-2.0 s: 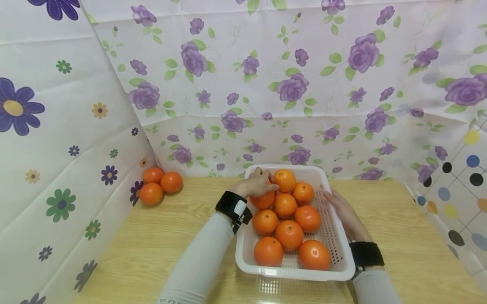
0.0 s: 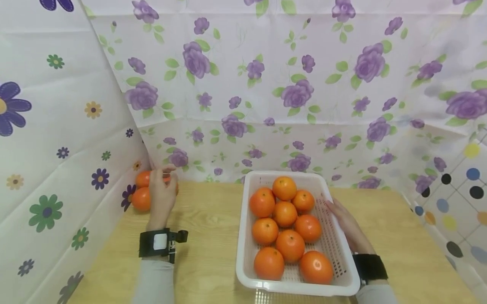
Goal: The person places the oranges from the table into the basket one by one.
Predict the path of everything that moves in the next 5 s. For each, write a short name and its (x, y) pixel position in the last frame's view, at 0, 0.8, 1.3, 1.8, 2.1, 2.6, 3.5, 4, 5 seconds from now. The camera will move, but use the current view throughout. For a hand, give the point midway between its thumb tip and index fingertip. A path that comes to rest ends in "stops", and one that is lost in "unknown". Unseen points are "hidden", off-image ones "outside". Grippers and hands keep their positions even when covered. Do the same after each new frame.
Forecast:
orange: (142, 199) (146, 197) (146, 197) (145, 201) (143, 202) (138, 202) (153, 182) (175, 179) (222, 184)
left hand: (175, 171) (146, 184) (151, 189) (149, 195) (147, 196) (141, 193) (158, 175) (178, 171) (227, 175)

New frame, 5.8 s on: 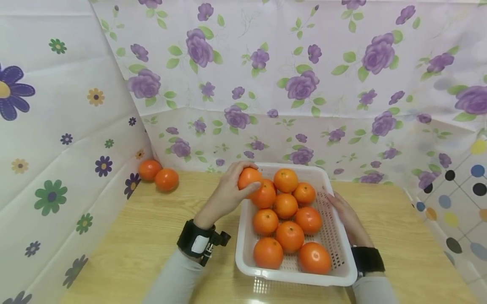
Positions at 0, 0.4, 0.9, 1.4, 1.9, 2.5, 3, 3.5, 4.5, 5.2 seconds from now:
orange: (250, 182) (267, 181) (286, 187) (290, 189) (297, 189) (305, 193) stops
left hand: (256, 176) (274, 177) (292, 184) (297, 186) (303, 186) (310, 192) (311, 194) (313, 197) (312, 186) (285, 156)

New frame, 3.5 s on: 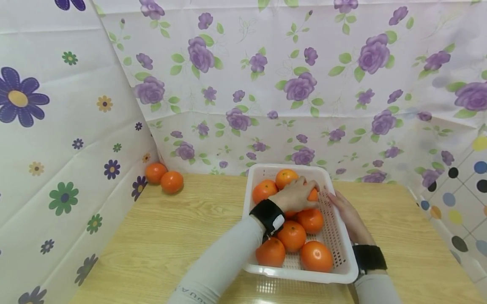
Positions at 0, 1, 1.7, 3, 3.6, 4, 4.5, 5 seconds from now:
left hand: (313, 197) (312, 186) (284, 156) (213, 154) (189, 159) (178, 165) (177, 171) (179, 177)

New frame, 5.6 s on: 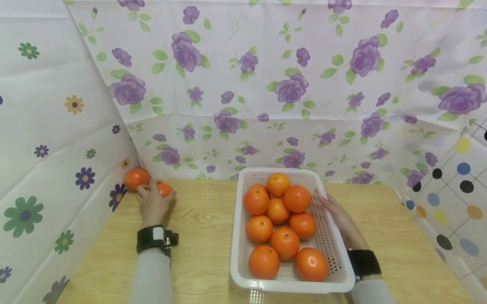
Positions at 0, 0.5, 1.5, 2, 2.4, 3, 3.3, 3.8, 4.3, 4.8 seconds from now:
orange: (162, 193) (165, 193) (191, 175) (206, 174) (219, 175) (235, 181) (245, 185) (262, 192) (278, 202) (283, 213)
left hand: (167, 186) (170, 184) (196, 169) (211, 169) (224, 170) (241, 177) (251, 181) (267, 189) (284, 201) (290, 213)

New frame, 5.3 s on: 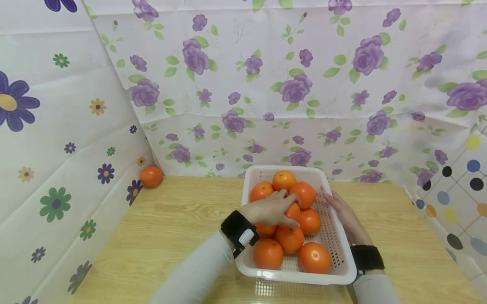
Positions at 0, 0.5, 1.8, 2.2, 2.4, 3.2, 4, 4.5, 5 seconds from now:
left hand: (295, 214) (293, 214) (292, 191) (260, 160) (238, 152) (177, 152) (157, 166) (158, 171) (159, 175)

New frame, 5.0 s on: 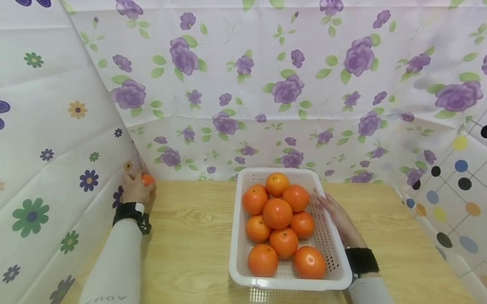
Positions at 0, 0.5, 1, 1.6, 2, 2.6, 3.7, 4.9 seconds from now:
orange: (144, 183) (143, 188) (143, 188) (166, 175) (175, 171) (197, 173) (230, 180) (311, 218)
left hand: (148, 179) (150, 184) (150, 183) (171, 168) (181, 163) (204, 163) (234, 166) (318, 212)

